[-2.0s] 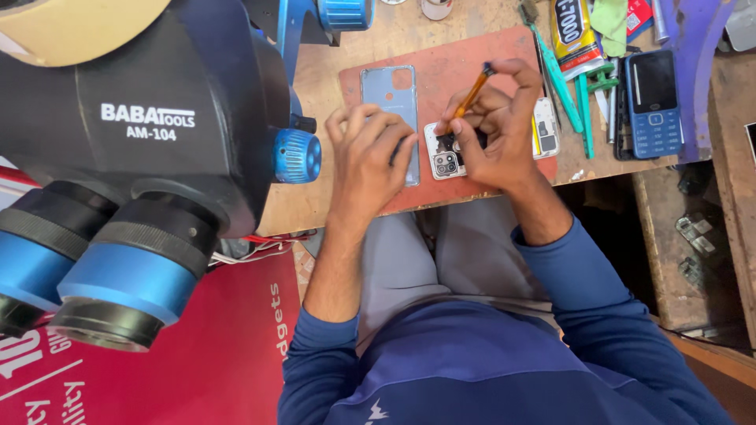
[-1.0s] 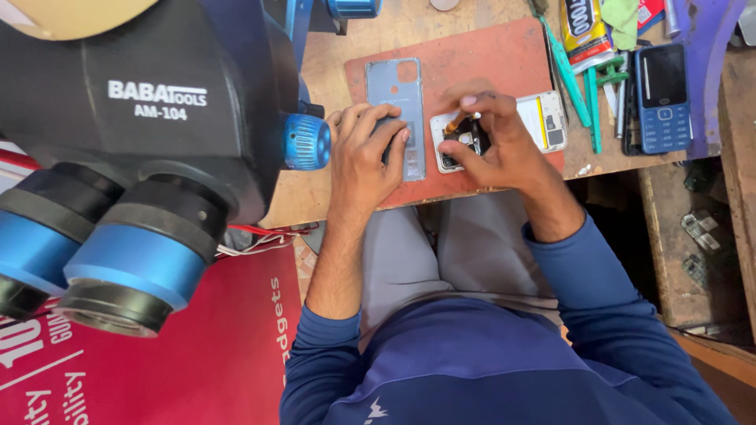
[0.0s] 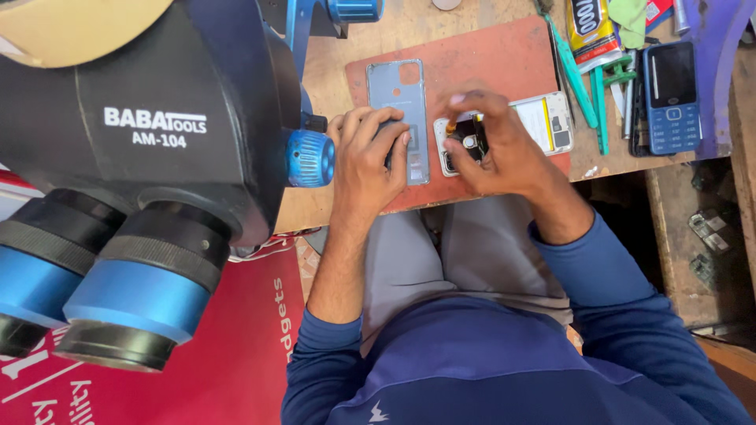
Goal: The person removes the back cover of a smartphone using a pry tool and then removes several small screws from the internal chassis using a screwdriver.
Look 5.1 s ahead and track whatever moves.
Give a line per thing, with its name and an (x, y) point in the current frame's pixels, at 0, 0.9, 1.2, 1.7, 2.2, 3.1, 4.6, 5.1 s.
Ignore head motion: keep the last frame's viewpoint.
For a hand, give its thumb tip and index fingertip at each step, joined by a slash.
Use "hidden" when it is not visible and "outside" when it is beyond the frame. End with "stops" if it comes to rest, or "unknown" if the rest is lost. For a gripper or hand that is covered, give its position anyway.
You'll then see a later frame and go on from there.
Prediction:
orange precision screwdriver: (452, 120) (463, 116) (478, 108) (497, 113) (474, 129) (460, 137) (510, 101) (509, 102)
left hand: (403, 135)/(404, 128) (418, 144)/(418, 133) (440, 150)/(437, 135) (438, 134)/(434, 117) (393, 152)/(387, 143) (456, 180)/(421, 118) (444, 150)/(440, 148) (448, 150)/(449, 150)
right hand: (450, 141)/(458, 105) (448, 132)/(473, 94) (470, 123)/(501, 84) (480, 128)/(524, 89) (465, 139)/(489, 103) (462, 150)/(464, 126) (488, 120)/(538, 77) (490, 123)/(544, 72)

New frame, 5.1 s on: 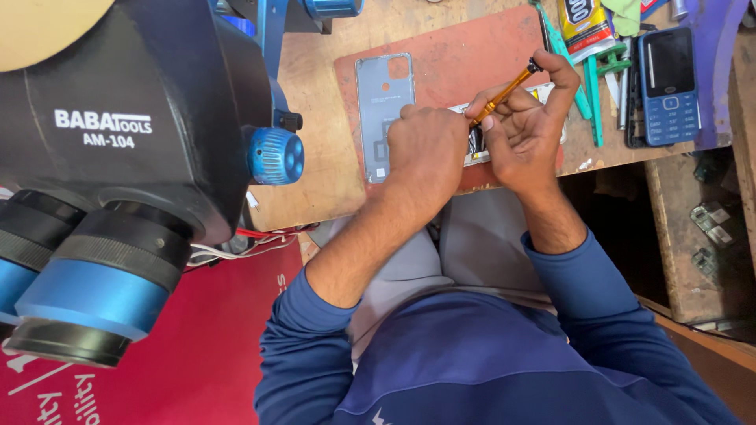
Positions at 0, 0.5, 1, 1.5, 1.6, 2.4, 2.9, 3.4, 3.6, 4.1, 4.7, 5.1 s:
orange precision screwdriver: (503, 94) (498, 98) (497, 96) (477, 104) (476, 105) (470, 86) (481, 80) (471, 113) (466, 115) (444, 138) (443, 135) (443, 129)
left hand: (444, 144)/(446, 144) (444, 145)/(429, 146) (444, 142)/(439, 142) (421, 144)/(412, 138) (421, 154)/(409, 137) (451, 176)/(425, 132) (449, 174)/(440, 139) (448, 179)/(418, 125) (448, 177)/(407, 113) (444, 176)/(409, 112) (447, 177)/(403, 109) (445, 177)/(401, 110)
right hand: (485, 116)/(537, 63) (484, 120)/(527, 68) (484, 119)/(529, 65) (466, 126)/(506, 76) (465, 127)/(505, 76) (459, 110)/(492, 47) (465, 103)/(510, 41) (458, 135)/(497, 85) (452, 138)/(487, 87) (435, 155)/(450, 128) (442, 162)/(450, 133) (432, 141)/(445, 109)

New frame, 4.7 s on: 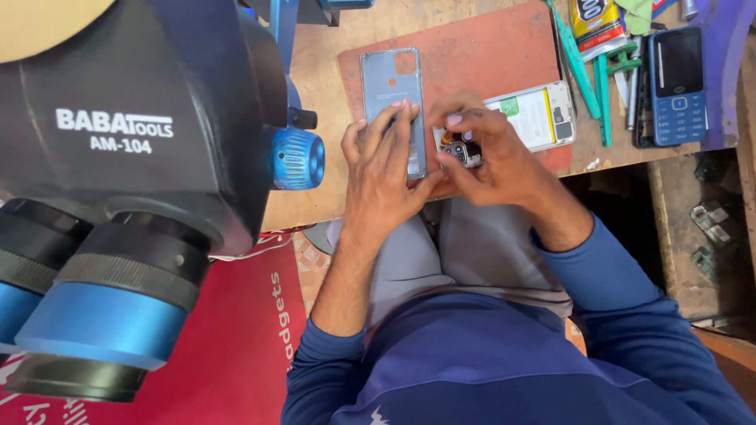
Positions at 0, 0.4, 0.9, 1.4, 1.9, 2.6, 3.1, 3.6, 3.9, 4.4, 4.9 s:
orange precision screwdriver: (449, 133) (448, 126) (453, 129) (464, 116) (496, 97) (463, 130) (470, 117) (515, 95) stops
left hand: (449, 175)/(406, 106) (447, 176)/(405, 106) (446, 174)/(405, 106) (450, 173)/(412, 111) (429, 147)/(425, 138) (450, 176)/(429, 124) (452, 174)/(435, 133) (447, 152)/(443, 148) (446, 148)/(435, 148) (442, 146)/(435, 144) (441, 144)/(432, 135)
right hand: (446, 161)/(457, 132) (436, 138)/(452, 107) (438, 152)/(463, 112) (457, 136)/(483, 92) (473, 122)/(528, 67) (453, 145)/(480, 114) (463, 138)/(486, 95) (491, 112)/(558, 64) (493, 110)/(566, 53) (491, 110)/(560, 58) (490, 114)/(555, 65)

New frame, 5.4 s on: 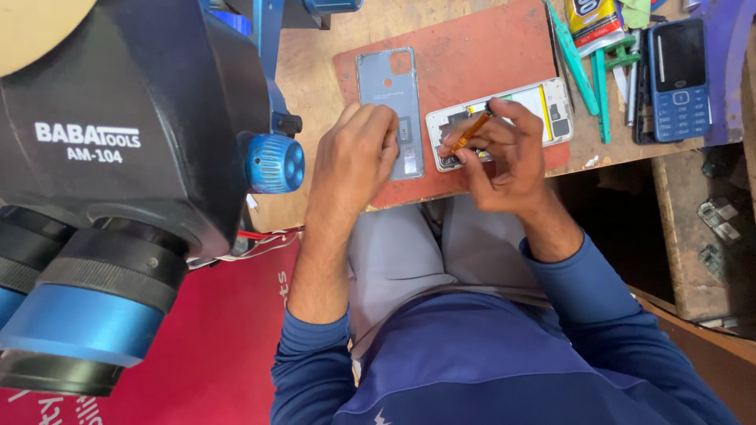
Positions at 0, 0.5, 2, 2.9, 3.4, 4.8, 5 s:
orange precision screwdriver: (471, 131) (450, 151) (447, 150) (474, 134) (504, 139) (478, 149) (473, 156)
left hand: (390, 138)/(386, 129) (385, 140)/(383, 118) (438, 171)/(410, 116) (442, 173)/(423, 137) (441, 176)/(432, 166) (391, 145)/(392, 130) (431, 168)/(426, 144)
right hand: (462, 150)/(493, 102) (446, 162)/(453, 138) (433, 157)/(446, 125) (471, 146)/(497, 109) (489, 158)/(537, 112) (458, 167)/(492, 133) (472, 174)/(484, 155)

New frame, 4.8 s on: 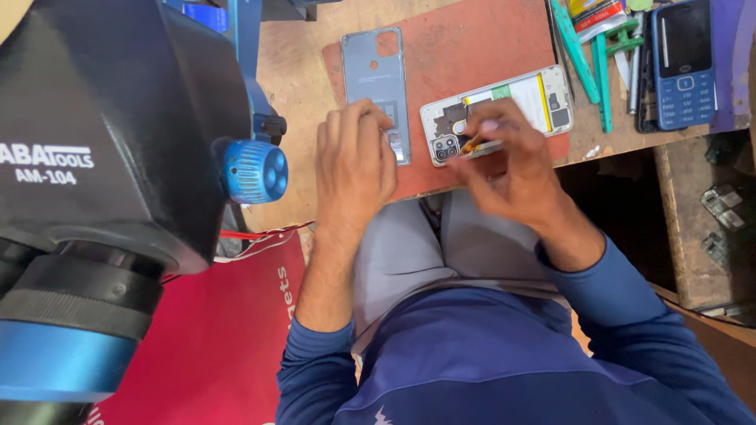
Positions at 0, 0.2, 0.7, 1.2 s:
orange precision screwdriver: (475, 142) (469, 149) (477, 145) (499, 127)
left hand: (385, 138)/(386, 124) (427, 162)/(421, 137) (445, 167)/(436, 147) (446, 166)/(444, 147)
right hand: (455, 160)/(489, 125) (470, 167)/(481, 148) (469, 158)/(490, 123) (491, 142)/(532, 103)

